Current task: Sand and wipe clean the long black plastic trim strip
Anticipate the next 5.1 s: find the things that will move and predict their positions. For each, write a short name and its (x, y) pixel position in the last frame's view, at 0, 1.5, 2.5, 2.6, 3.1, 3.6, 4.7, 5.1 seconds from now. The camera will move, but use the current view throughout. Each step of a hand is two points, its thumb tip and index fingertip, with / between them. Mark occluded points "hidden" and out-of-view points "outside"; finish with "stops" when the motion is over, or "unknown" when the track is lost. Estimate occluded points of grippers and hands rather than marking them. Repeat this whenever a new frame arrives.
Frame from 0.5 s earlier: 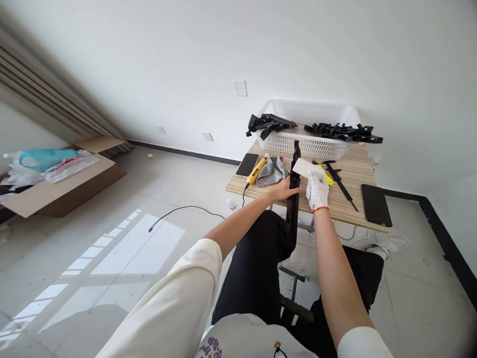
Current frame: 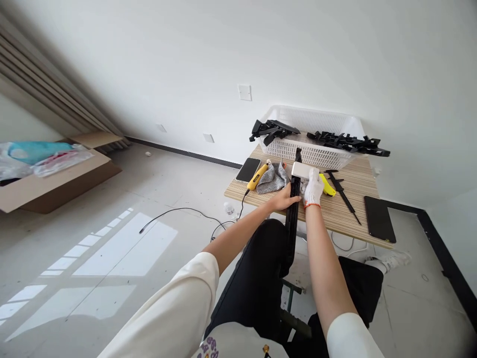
left hand: (300, 199)/(300, 187) (299, 195)/(300, 184) (297, 195)/(298, 189) (297, 195)/(297, 189) (298, 197)/(302, 182) (296, 196)/(300, 187) (294, 187)/(298, 191) (298, 192)/(301, 194)

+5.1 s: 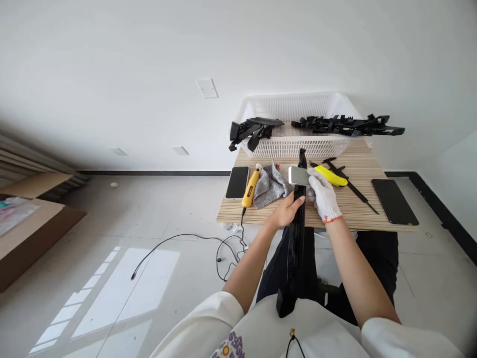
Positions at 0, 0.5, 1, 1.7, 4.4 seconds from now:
right hand: (313, 177)/(312, 173) (314, 176)/(313, 172) (313, 173)/(311, 169) (312, 175)/(310, 171) (311, 173)/(315, 186)

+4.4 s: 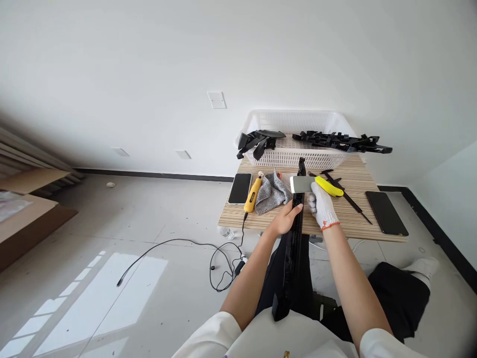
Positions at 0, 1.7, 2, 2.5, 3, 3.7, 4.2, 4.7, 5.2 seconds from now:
white rectangular sanding block: (303, 184) (308, 182) (302, 185) (314, 185) (316, 183) (323, 188) (309, 186) (314, 181) (316, 184)
right hand: (311, 181)/(314, 193) (317, 182)/(313, 192) (316, 185)/(315, 194) (324, 184)/(322, 195) (328, 183)/(325, 194) (352, 186)/(332, 187) (321, 185)/(320, 177) (323, 182)/(324, 173) (322, 183)/(320, 181)

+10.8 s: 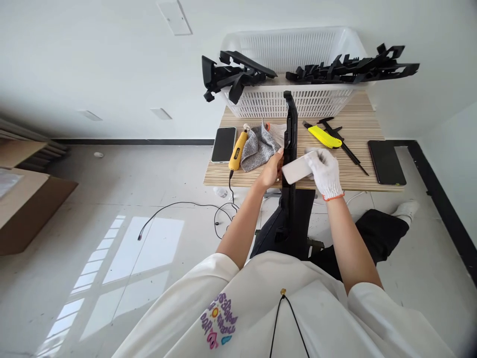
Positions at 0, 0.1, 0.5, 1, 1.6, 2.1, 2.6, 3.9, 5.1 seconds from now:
long black plastic trim strip: hidden hidden (290, 167) (290, 168) (291, 169) (290, 181) (290, 180) (291, 181) (286, 166)
white rectangular sanding block: (299, 168) (299, 169) (296, 173) (303, 163) (302, 168) (300, 170) (308, 163) (299, 168) (299, 167)
right hand: (310, 152)/(309, 152) (312, 152)/(310, 151) (310, 151)/(309, 151) (314, 150)/(312, 149) (308, 163)/(308, 151) (308, 164)/(306, 153) (317, 154)/(316, 148) (302, 156)/(306, 158) (306, 154)/(307, 154)

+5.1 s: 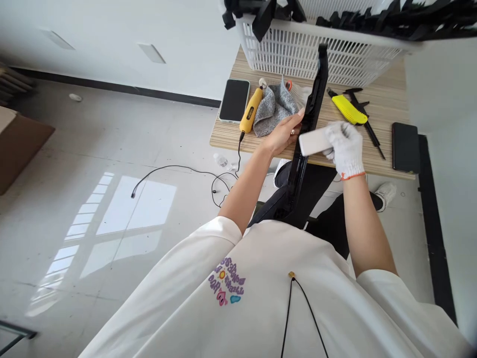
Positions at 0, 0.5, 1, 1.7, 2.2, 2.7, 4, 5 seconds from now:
long black plastic trim strip: (304, 137) (302, 118) (302, 118) (306, 126) (306, 130) (306, 128) (305, 136) (305, 148)
white rectangular sanding block: (317, 141) (313, 140) (310, 141) (305, 143) (306, 142) (308, 139) (315, 134) (317, 148)
left hand: (302, 110)/(296, 124) (299, 110)/(302, 120) (300, 111)/(305, 113) stops

